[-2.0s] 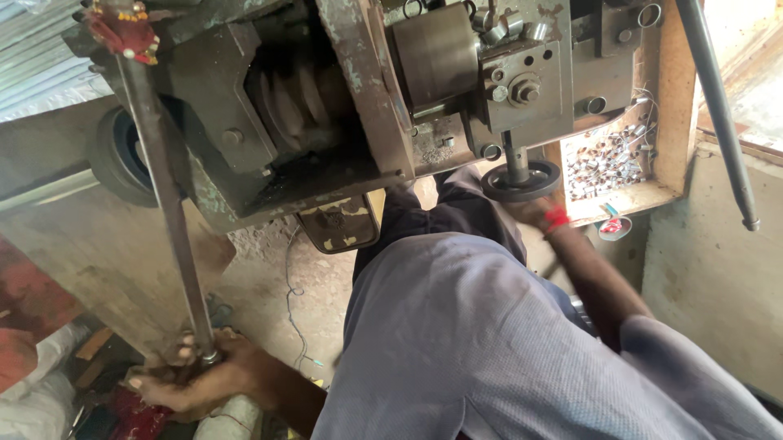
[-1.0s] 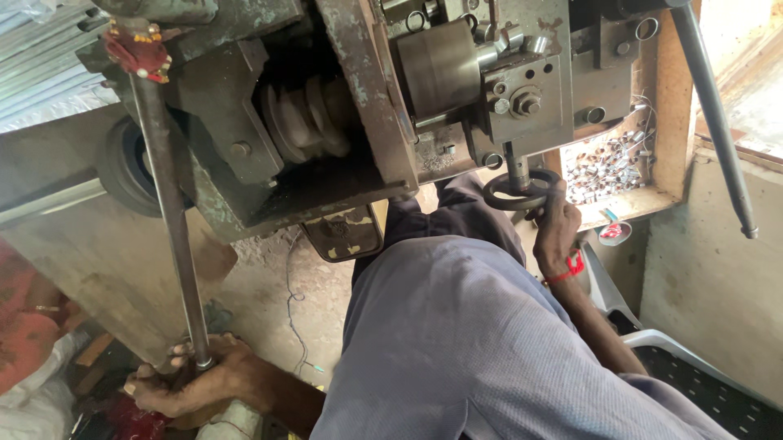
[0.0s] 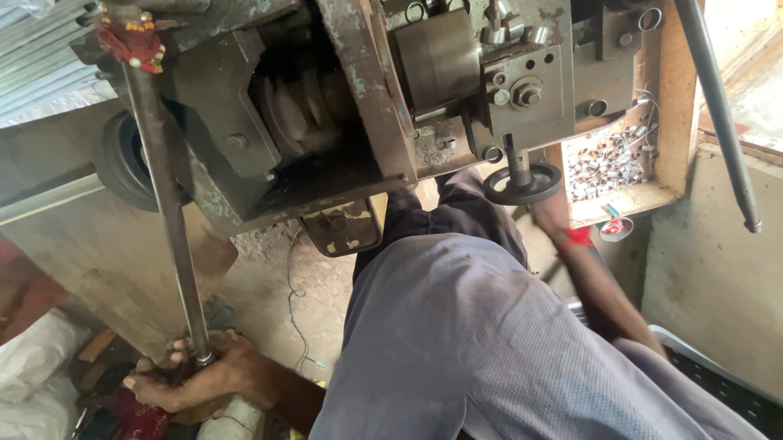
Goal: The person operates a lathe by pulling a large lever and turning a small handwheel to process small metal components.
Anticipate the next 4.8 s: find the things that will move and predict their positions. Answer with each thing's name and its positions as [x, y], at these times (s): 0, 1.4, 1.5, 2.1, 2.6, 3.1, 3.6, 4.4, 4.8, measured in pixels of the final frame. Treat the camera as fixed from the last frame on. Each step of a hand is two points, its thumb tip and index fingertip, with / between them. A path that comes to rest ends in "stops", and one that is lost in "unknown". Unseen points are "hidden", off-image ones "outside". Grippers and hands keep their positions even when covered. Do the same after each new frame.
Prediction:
left hand: [130, 388]/[133, 360] [137, 386]/[152, 358] [138, 386]/[146, 358] [134, 385]/[154, 360] [132, 385]/[156, 363] [132, 384]/[147, 362] [141, 390]/[142, 363] [133, 386]/[149, 364] [169, 359]/[134, 373]
right hand: [528, 188]/[523, 189] [567, 180]/[531, 193] [571, 178]/[534, 193] [508, 198]/[505, 205] [491, 207]/[490, 203] [518, 211]/[505, 215] [551, 188]/[526, 204] [589, 172]/[553, 205] [515, 189]/[515, 190]

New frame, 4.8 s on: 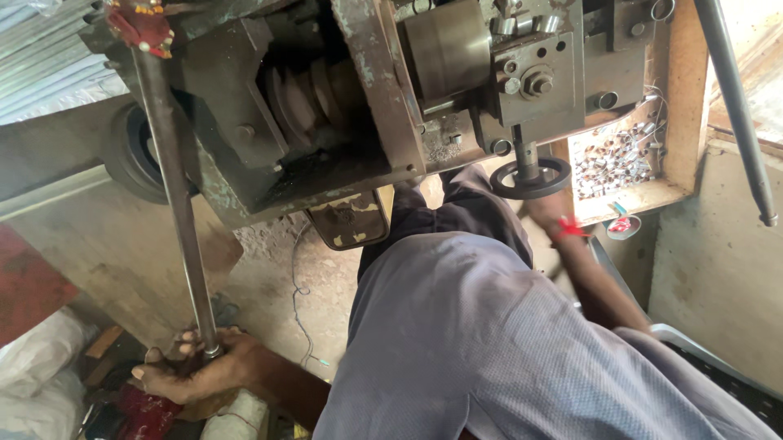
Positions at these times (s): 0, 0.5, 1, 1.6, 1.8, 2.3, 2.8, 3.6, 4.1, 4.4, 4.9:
left hand: [170, 354]/[135, 368] [199, 338]/[158, 378] [202, 351]/[169, 374] [141, 378]/[155, 356] [144, 377]/[158, 354] [186, 344]/[156, 364] [147, 379]/[172, 355] [135, 382]/[151, 361] [140, 373]/[155, 351] [144, 375]/[158, 353] [135, 381]/[152, 354]
right hand: [521, 185]/[520, 186] [523, 185]/[516, 175] [525, 176]/[526, 172] [588, 168]/[554, 204] [593, 166]/[560, 204] [493, 186]/[497, 186] [518, 189]/[511, 175] [529, 191]/[518, 209] [594, 168]/[560, 202] [596, 163]/[567, 201] [551, 190]/[544, 187]

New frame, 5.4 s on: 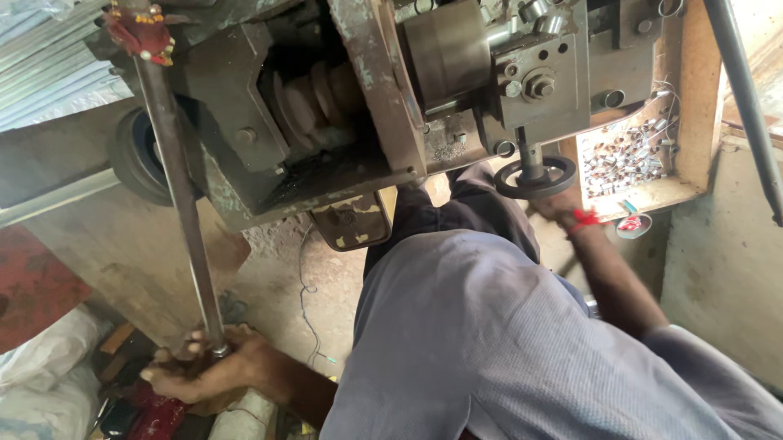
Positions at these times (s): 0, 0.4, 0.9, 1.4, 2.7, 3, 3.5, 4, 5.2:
left hand: [196, 342]/[155, 372] [145, 374]/[159, 354] [191, 341]/[161, 362] [169, 376]/[163, 356] [178, 349]/[146, 365] [148, 376]/[162, 350] [162, 372]/[165, 352] [148, 369]/[159, 353] [188, 335]/[145, 368]
right hand: [517, 185]/[522, 186] [525, 185]/[526, 188] [595, 169]/[560, 203] [596, 165]/[564, 198] [543, 184]/[544, 175] [557, 188]/[529, 198] [604, 166]/[568, 202] [551, 180]/[535, 194] [547, 183]/[539, 175]

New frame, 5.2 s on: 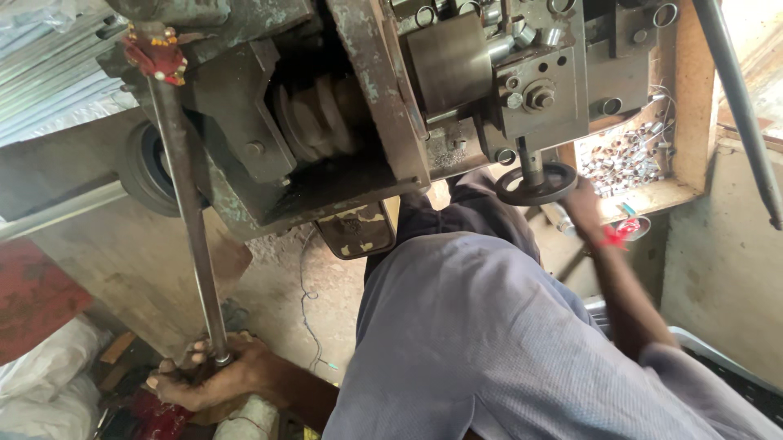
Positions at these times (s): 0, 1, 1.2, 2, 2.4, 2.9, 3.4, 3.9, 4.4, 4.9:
left hand: [193, 345]/[151, 378] [197, 336]/[156, 377] [185, 341]/[148, 379] [208, 345]/[167, 379] [159, 390]/[167, 368] [158, 385]/[169, 369] [161, 382]/[172, 360] [164, 383]/[178, 360] [202, 334]/[162, 373] [151, 383]/[167, 357]
right hand: [548, 188]/[539, 181] [586, 177]/[561, 212] [495, 209]/[493, 210] [512, 199]/[505, 187] [495, 200]/[498, 200] [504, 205]/[502, 205] [598, 174]/[560, 207] [576, 178]/[557, 210] [542, 213]/[524, 213] [509, 205]/[505, 201]

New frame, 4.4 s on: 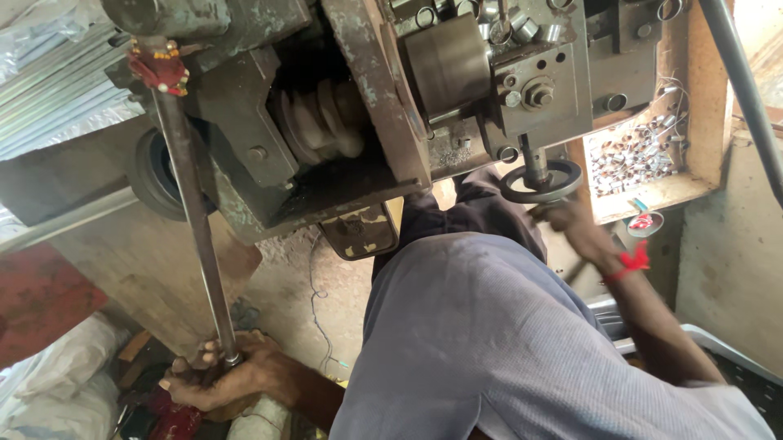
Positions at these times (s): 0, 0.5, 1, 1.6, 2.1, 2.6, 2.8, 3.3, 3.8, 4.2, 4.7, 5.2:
left hand: [212, 339]/[174, 378] [164, 387]/[179, 361] [184, 380]/[168, 371] [196, 347]/[161, 381] [211, 347]/[177, 383] [219, 349]/[180, 385] [222, 344]/[189, 386] [199, 350]/[165, 382] [200, 348]/[170, 379] [204, 344]/[166, 384] [205, 346]/[169, 378] [191, 369]/[175, 381]
right hand: [549, 214]/[530, 214] [515, 206]/[512, 201] [534, 207]/[529, 212] [608, 172]/[573, 209] [524, 189]/[523, 193] [536, 192]/[529, 180] [523, 197]/[516, 181] [508, 209]/[511, 221] [602, 179]/[563, 210] [607, 172]/[576, 210] [544, 184]/[541, 188] [537, 189]/[531, 181]

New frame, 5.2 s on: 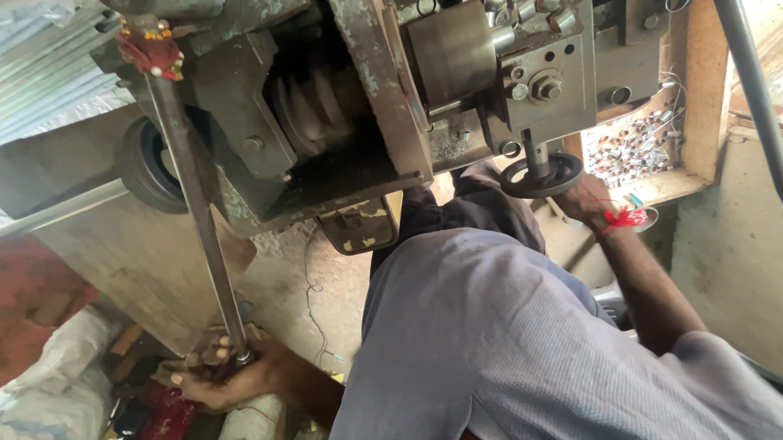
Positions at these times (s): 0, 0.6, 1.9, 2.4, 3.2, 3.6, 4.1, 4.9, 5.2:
left hand: [186, 367]/[169, 380] [198, 341]/[163, 377] [159, 384]/[179, 361] [220, 343]/[181, 383] [156, 382]/[175, 362] [160, 383]/[174, 359] [163, 384]/[176, 362] [154, 389]/[171, 360] [155, 388]/[175, 365]
right hand: [536, 180]/[530, 173] [515, 205]/[511, 198] [531, 178]/[534, 176] [534, 182]/[541, 168] [576, 176]/[546, 199] [608, 166]/[570, 200] [514, 192]/[506, 197] [517, 194]/[507, 188] [555, 176]/[549, 172]

